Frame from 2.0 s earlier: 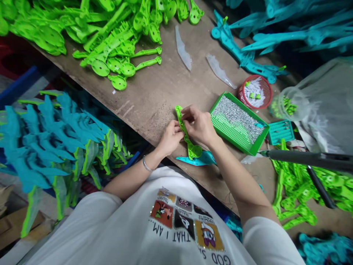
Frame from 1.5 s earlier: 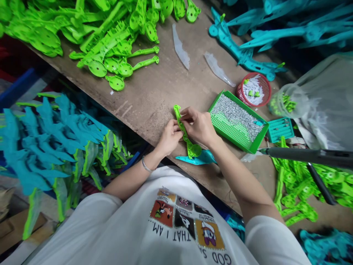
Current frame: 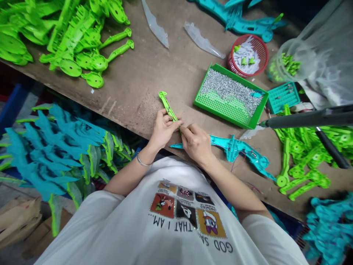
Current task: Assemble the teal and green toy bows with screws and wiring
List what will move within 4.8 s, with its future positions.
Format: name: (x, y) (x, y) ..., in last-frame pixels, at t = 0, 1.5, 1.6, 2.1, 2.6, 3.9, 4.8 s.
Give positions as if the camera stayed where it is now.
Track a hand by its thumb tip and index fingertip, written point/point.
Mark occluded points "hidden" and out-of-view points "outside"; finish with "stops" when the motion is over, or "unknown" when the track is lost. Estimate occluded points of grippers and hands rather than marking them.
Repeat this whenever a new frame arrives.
left hand: (183, 121)/(170, 113) (182, 123)/(167, 106) (182, 123)/(167, 106) (180, 125)/(171, 108) (192, 149)/(196, 133) (193, 148)/(200, 137) (192, 148)/(198, 137)
right hand: (184, 131)/(180, 132) (190, 141)/(184, 139) (192, 140)/(188, 139) (195, 137)/(192, 138) (201, 134)/(200, 136) (208, 138)/(204, 140) (219, 142)/(215, 142)

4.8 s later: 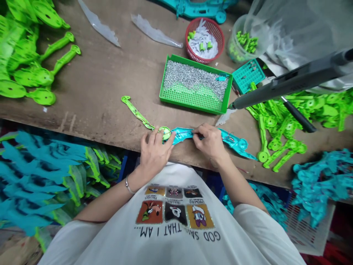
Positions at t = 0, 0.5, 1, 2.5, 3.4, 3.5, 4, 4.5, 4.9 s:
clear plastic blade insert: (99, 26) (99, 26) hidden (139, 126) (121, 117) stops
green bow limb cover: hidden hidden hidden hidden (74, 19) (95, 33) (160, 109) (137, 109) (138, 112)
left hand: (170, 145)/(174, 132) (135, 87)/(141, 80) unknown
right hand: (196, 133)/(192, 134) (196, 133)/(191, 134) (196, 133)/(192, 133) (196, 132)/(192, 134) (198, 131)/(198, 131) (198, 125)/(198, 126) (156, 113)/(154, 101) (143, 125)/(140, 116) (144, 125)/(140, 116)

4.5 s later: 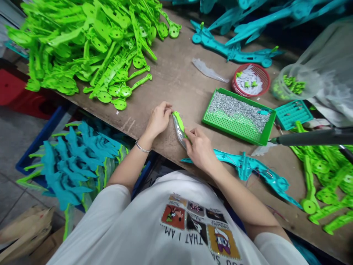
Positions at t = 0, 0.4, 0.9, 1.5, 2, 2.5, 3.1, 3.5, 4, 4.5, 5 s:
clear plastic blade insert: (179, 132) (179, 132) (184, 141) (191, 143) (195, 139) (197, 134) (197, 133) (195, 132) (194, 131) (190, 131) (190, 131)
green bow limb cover: (181, 125) (182, 127) (184, 137) (190, 138) (191, 132) (195, 131) stops
left hand: (170, 110)/(173, 107) (175, 112)/(173, 107) (177, 117)/(175, 110) (184, 113)/(178, 112) (206, 150)/(197, 142) (212, 154)/(201, 141) stops
right hand: (185, 140)/(182, 131) (185, 140)/(181, 131) (179, 132)/(180, 121) (179, 129)/(179, 129) (192, 136)/(188, 131) (210, 154)/(205, 148) (217, 152)/(212, 151) (212, 156)/(208, 151) (212, 159)/(207, 152) (222, 152)/(219, 149) (204, 165)/(203, 171)

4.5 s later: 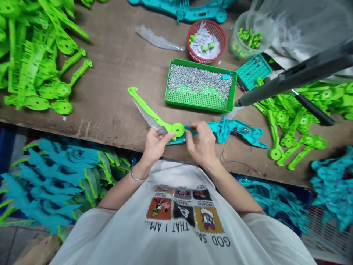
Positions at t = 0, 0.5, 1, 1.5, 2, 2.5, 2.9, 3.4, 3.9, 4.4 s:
clear plastic blade insert: (147, 118) (147, 117) (147, 116) (148, 116) (152, 114) (152, 115) (152, 116) (152, 114) (151, 112) (151, 112)
gray electric screwdriver: (290, 80) (290, 80) (290, 80) (290, 80) (290, 80) (290, 80) (290, 80) (290, 80) (301, 72) (255, 52)
left hand: (177, 133)/(167, 125) (177, 133)/(168, 127) (177, 134)/(167, 127) (176, 129)/(164, 121) (176, 130)/(163, 122) (178, 130)/(164, 122) (178, 129)/(165, 122) (168, 126)/(150, 114) (172, 136)/(174, 126) (177, 141)/(178, 127)
right hand: (189, 130)/(187, 128) (173, 148)/(175, 154) (165, 149)/(166, 142) (194, 124)/(189, 118) (187, 127)/(186, 129) (189, 126)/(185, 121) (178, 124)/(175, 124) (179, 124)/(176, 123) (254, 88)/(279, 81) (205, 61)/(201, 58)

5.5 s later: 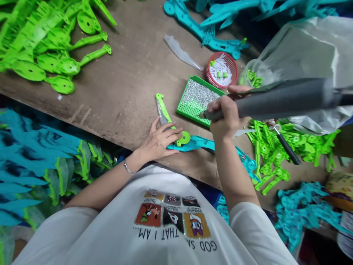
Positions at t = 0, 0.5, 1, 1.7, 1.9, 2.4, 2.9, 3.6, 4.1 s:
gray electric screwdriver: (270, 102) (238, 125) (210, 143) (236, 91) (237, 88) (244, 96) (199, 102) (245, 91) (240, 84)
left hand: (179, 152)/(184, 137) (177, 149)/(182, 139) (177, 147)/(182, 135) (181, 146)/(190, 138) (181, 146)/(190, 138) (182, 146)/(190, 139) (182, 145)/(188, 140) (182, 145)/(191, 138) (182, 145)/(190, 138)

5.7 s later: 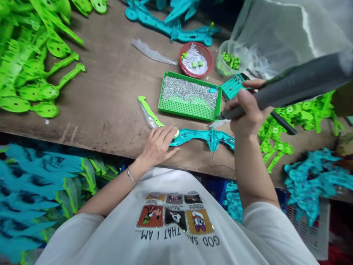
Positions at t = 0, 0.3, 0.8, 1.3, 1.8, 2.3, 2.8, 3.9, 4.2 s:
gray electric screwdriver: (287, 87) (291, 112) (257, 94) stops
green bow limb half: hidden hidden hidden (255, 139) (258, 134) (257, 129) stops
green bow limb half: (270, 153) (270, 153) (270, 153) (270, 153) (270, 153) (273, 146) (281, 144) (300, 155) (234, 152)
left hand: (179, 146)/(179, 129) (177, 142)/(178, 126) (143, 138)/(141, 122) (152, 137)/(160, 113) (189, 142)/(198, 128) (181, 141)/(194, 129) (180, 141)/(191, 129) (175, 140)/(188, 131) (193, 144)/(202, 138)
right hand: (244, 89)/(244, 86) (258, 112)/(262, 104) (232, 129)/(243, 106) (254, 153)/(256, 147) (253, 147)/(254, 140) (274, 142)/(277, 138) (274, 148)/(275, 148) (294, 151)/(294, 152) (246, 158)/(236, 153)

